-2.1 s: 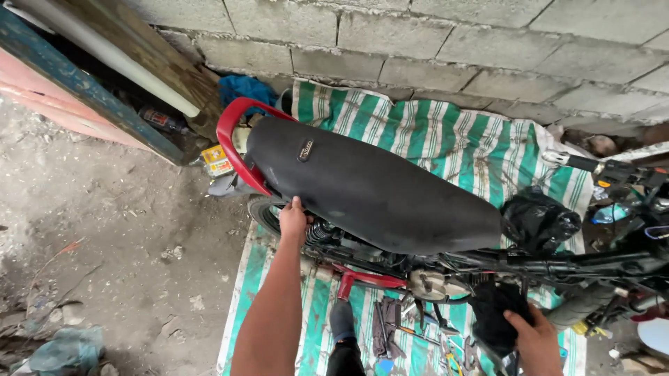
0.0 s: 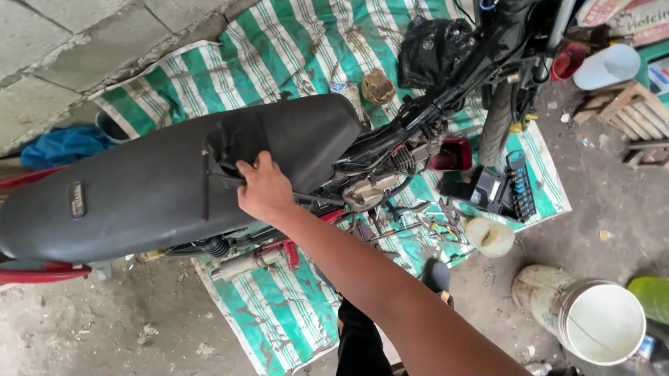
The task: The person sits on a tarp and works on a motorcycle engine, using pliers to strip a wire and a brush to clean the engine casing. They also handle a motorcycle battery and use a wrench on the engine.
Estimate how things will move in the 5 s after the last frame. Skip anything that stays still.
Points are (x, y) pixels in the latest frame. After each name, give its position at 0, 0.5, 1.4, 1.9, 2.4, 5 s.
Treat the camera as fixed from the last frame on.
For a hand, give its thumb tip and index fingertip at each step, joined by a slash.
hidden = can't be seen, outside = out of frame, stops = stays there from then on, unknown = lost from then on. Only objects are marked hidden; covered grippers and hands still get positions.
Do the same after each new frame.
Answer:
black cloth: (235, 144) (226, 159) hidden hidden hidden hidden
T-handle socket wrench: (256, 188) (258, 185) (261, 158) hidden hidden hidden
small wooden stool: (390, 350) (418, 332) (452, 311) (402, 317) (404, 320) hidden
black plastic battery box: (483, 189) (483, 189) (483, 189) (483, 189) (483, 189) (511, 173)
right hand: (241, 185)/(238, 161) (219, 201)/(221, 166) (459, 308)/(459, 307) (410, 305)/(418, 284) (426, 311)/(425, 305) (492, 199)/(498, 190)

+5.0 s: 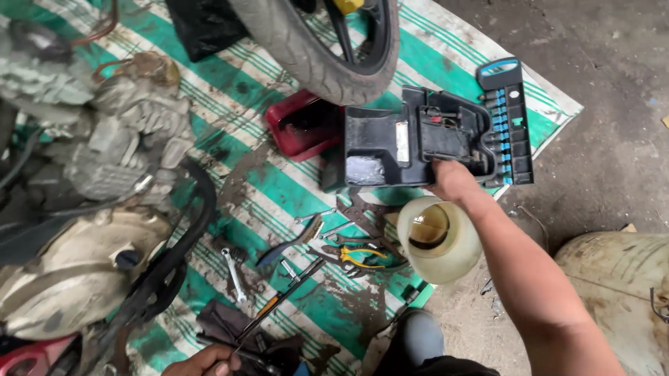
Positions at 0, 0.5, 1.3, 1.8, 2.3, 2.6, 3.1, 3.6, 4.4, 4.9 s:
black plastic battery box: (413, 141) (478, 83) (428, 113) (435, 142) stops
teal-handled pliers: (414, 295) (414, 295) (414, 295) (414, 295) (395, 278) (402, 245) (400, 297) (337, 339) (308, 298) (312, 298)
thin metal wire: (240, 347) (217, 355) (225, 334) (218, 343) (222, 351) hidden hidden hidden (185, 275) (200, 274)
left hand: (224, 363)/(233, 363) outside (189, 375)/(211, 357) outside/(221, 359) outside/(227, 366) (225, 369)/(246, 353) (234, 351)/(251, 340) (217, 352)/(238, 335) (187, 298)/(191, 272) (201, 292)/(208, 269)
right hand: (427, 186)/(430, 167) (562, 125)/(553, 102) (458, 145)/(464, 140) (467, 224)/(479, 226) (408, 276)/(403, 261) (399, 249)/(394, 241) (422, 272)/(429, 270) (394, 316)/(370, 292) (354, 266)/(346, 254) (336, 264)/(343, 248)

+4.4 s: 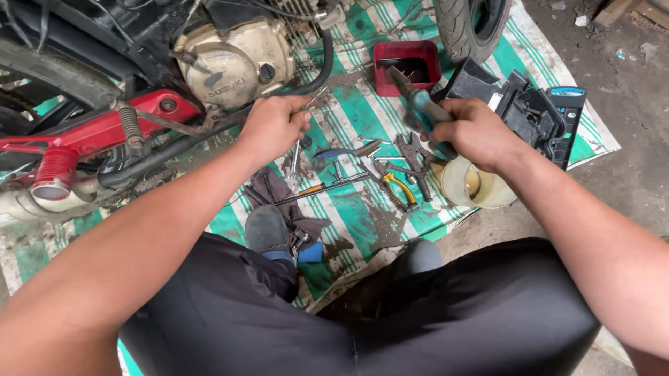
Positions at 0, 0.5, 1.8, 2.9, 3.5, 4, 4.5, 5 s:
teal-handled pliers: (422, 106) (423, 112) (436, 90) (420, 103) (419, 102) stops
thin metal wire: (310, 102) (323, 104) (355, 111) (356, 107) (355, 105) stops
left hand: (305, 118)/(311, 106) (319, 114)/(325, 107) (349, 121)/(354, 122) (349, 118)/(355, 120) (348, 117)/(355, 119) (343, 116)/(351, 119) (344, 117)/(350, 122) (341, 117)/(343, 121)
right hand: (433, 137)/(429, 130) (422, 131)/(424, 131) (410, 134)/(411, 138) (406, 139)/(408, 140) (405, 136)/(410, 142) (409, 134)/(414, 140) (406, 136)/(410, 142) (405, 134)/(409, 137)

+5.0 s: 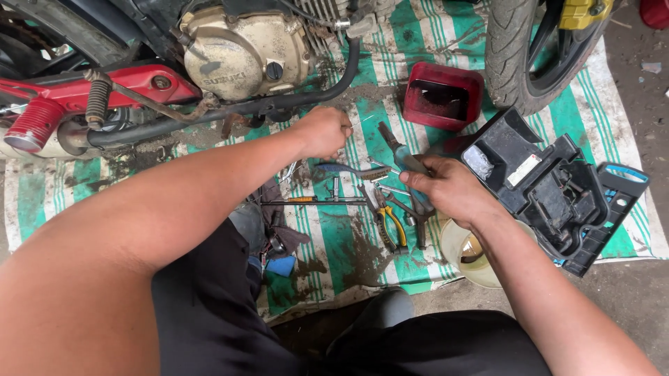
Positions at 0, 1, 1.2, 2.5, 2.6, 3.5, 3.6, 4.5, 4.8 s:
teal-handled pliers: (405, 156) (393, 151) (402, 148) (365, 167) (366, 166) (382, 160) (400, 156) (420, 159) (419, 164)
thin metal wire: (361, 122) (309, 108) (308, 105) (329, 142) (332, 138) (324, 130) (323, 127) (317, 136) (321, 134)
left hand: (346, 132)/(350, 136) (294, 128)/(298, 137) (286, 130)/(295, 135) (311, 151)/(320, 157) (312, 151)/(320, 158) (308, 148)/(316, 147) (306, 144)/(315, 146) (296, 154)/(305, 157) (295, 155)/(304, 157)
right hand: (402, 175)/(408, 178) (391, 163)/(403, 167) (396, 161)/(405, 169) (368, 184)/(374, 189) (367, 183)/(374, 189) (382, 174)/(389, 176) (394, 172)/(405, 179) (418, 170)/(428, 176) (418, 176)/(426, 185)

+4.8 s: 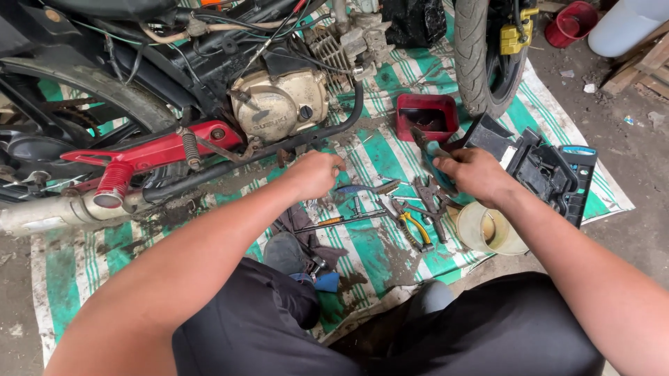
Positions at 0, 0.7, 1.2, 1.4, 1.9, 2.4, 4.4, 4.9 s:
teal-handled pliers: (434, 156) (440, 180) (417, 173) (414, 175) (417, 176) (417, 176) (443, 154) (444, 147)
thin metal wire: (352, 149) (362, 144) (353, 161) (355, 164) (354, 164) (353, 165) hidden hidden
left hand: (336, 170)/(341, 172) (346, 167)/(350, 171) (348, 176)/(351, 180) stops
right hand: (436, 163)/(442, 172) (453, 199)/(456, 210) (429, 193)/(440, 202) (426, 194)/(438, 202) (427, 192)/(436, 203) (426, 193)/(436, 204) (440, 171)/(438, 170) (442, 164)/(440, 165)

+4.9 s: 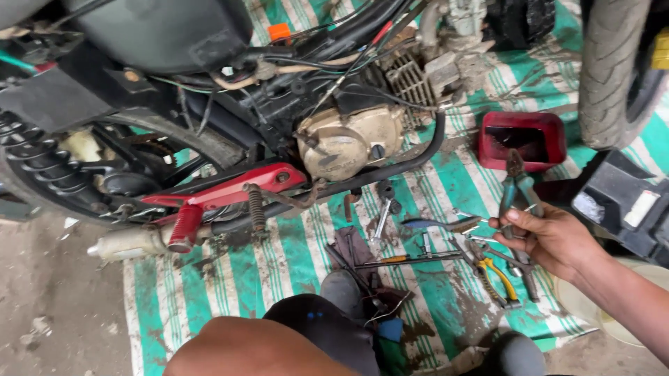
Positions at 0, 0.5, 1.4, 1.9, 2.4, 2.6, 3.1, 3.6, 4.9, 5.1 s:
teal-handled pliers: (517, 190) (488, 188) (448, 166) (434, 142) (431, 150) (427, 154) (430, 153) (429, 145) (505, 233) (492, 234)
thin metal wire: hidden (460, 232) (411, 192) (406, 186) (409, 184) (408, 183) (408, 185) (408, 186) (444, 190) (433, 174)
right hand: (514, 211)/(511, 210) (477, 210)/(484, 209) (446, 186)/(451, 191) (433, 162)/(437, 169) (429, 166)/(433, 174) (428, 167)/(435, 174) (430, 168)/(435, 175) (428, 162)/(432, 169) (515, 265)/(533, 276) (500, 265)/(517, 277)

